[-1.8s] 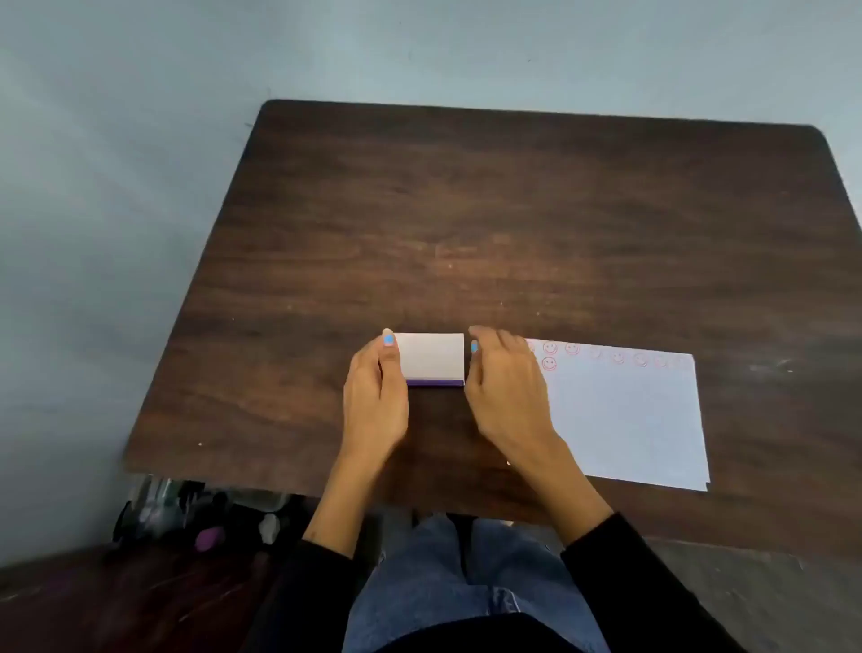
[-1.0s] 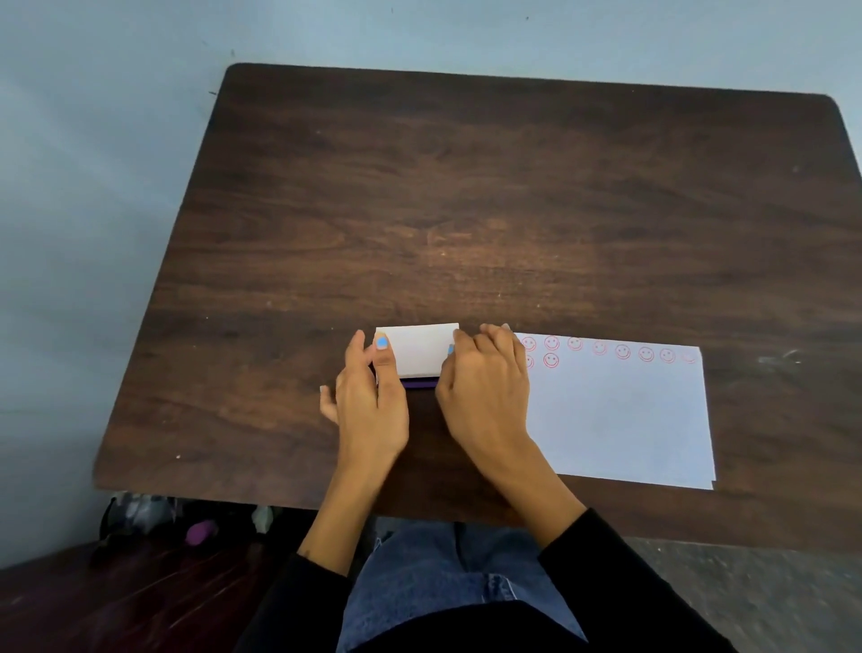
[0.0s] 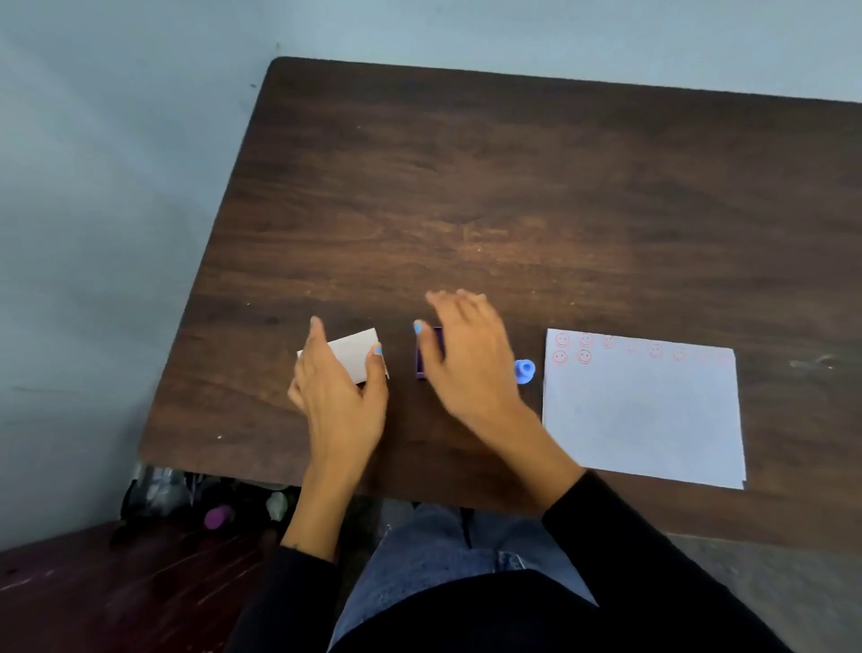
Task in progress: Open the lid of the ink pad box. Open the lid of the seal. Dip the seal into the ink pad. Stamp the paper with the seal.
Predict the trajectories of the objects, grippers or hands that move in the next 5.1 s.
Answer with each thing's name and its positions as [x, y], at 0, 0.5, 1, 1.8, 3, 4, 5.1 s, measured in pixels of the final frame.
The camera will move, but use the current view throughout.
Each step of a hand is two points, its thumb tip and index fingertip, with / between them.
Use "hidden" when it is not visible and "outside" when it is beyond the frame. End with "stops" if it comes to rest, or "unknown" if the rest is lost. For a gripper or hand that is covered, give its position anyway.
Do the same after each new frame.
blue seal stamp: [524, 369] [527, 364] [531, 349] [580, 315] [466, 354] [464, 355] [639, 359]
round blue seal cap: [523, 377] [524, 372] [518, 359] [530, 387] hidden hidden [539, 422]
left hand: [372, 347]/[312, 319] [512, 381]/[498, 328] [525, 369]/[511, 347] [531, 400]/[522, 374] [462, 377]/[407, 326] [462, 380]/[402, 327] [577, 416]/[566, 318]
right hand: [425, 321]/[432, 294] [522, 371]/[527, 361] [517, 354]/[529, 346] [584, 317]/[586, 293] [464, 359]/[469, 337] [462, 362]/[472, 344] [631, 358]/[652, 347]

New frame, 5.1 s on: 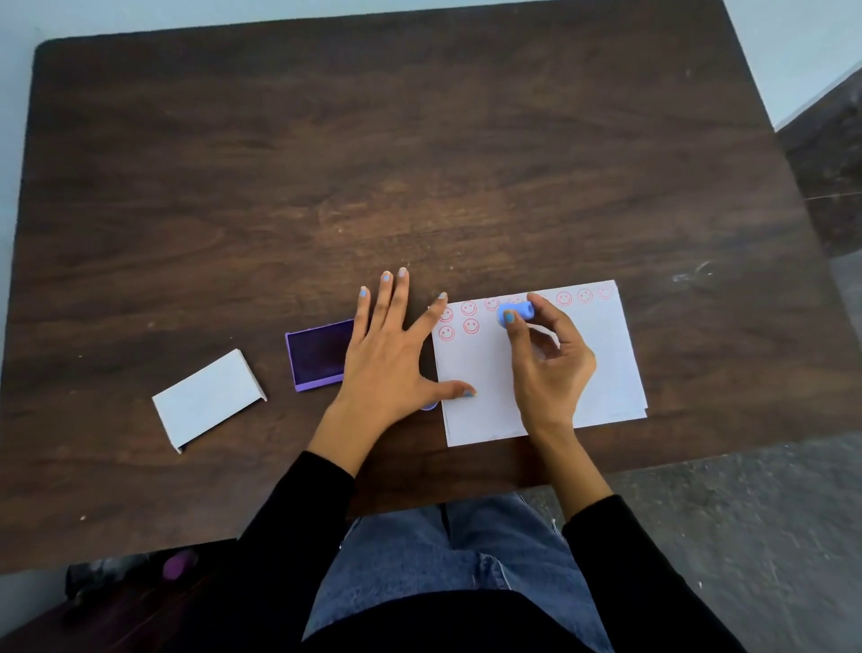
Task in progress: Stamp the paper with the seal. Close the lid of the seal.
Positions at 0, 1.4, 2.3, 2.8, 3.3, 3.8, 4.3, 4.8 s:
blue seal stamp: [516, 312] [497, 322] [546, 291] [583, 262] [545, 258] [360, 339] [365, 341] [375, 336]
round blue seal cap: [428, 404] [428, 404] [428, 404] [428, 404] [403, 367] [350, 348] [356, 347] [362, 346]
left hand: [472, 384]/[442, 284] [471, 385]/[446, 289] [471, 386]/[444, 288] [447, 413]/[420, 370] [413, 379]/[401, 354] [366, 352]/[356, 322] [364, 362]/[351, 324] [372, 365]/[356, 329]
right hand: [509, 313]/[530, 295] [481, 331]/[499, 312] [528, 282]/[544, 282] [587, 252]/[592, 254] [550, 246]/[565, 254] [352, 344]/[363, 318] [357, 344]/[368, 319] [375, 336]/[378, 309]

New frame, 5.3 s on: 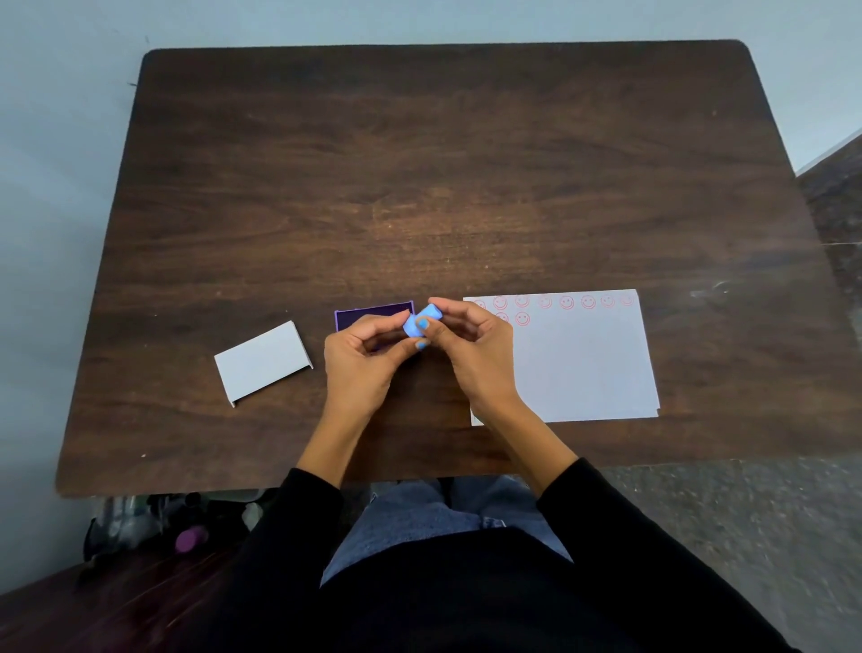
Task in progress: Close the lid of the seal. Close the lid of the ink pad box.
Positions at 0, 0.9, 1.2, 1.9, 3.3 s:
white ink pad lid: [263, 361] [263, 361] [262, 361] [290, 326] [379, 326]
blue seal stamp: [426, 318] [446, 329] stops
round blue seal cap: [412, 327] [446, 337] stops
left hand: [422, 342]/[408, 306] [369, 325]/[358, 296] [264, 336]/[258, 322] [248, 358]/[234, 349] [371, 361]/[333, 326]
right hand: [423, 320]/[429, 299] [433, 338]/[443, 299] [341, 359]/[339, 319] [319, 371]/[320, 329] [390, 367]/[411, 324]

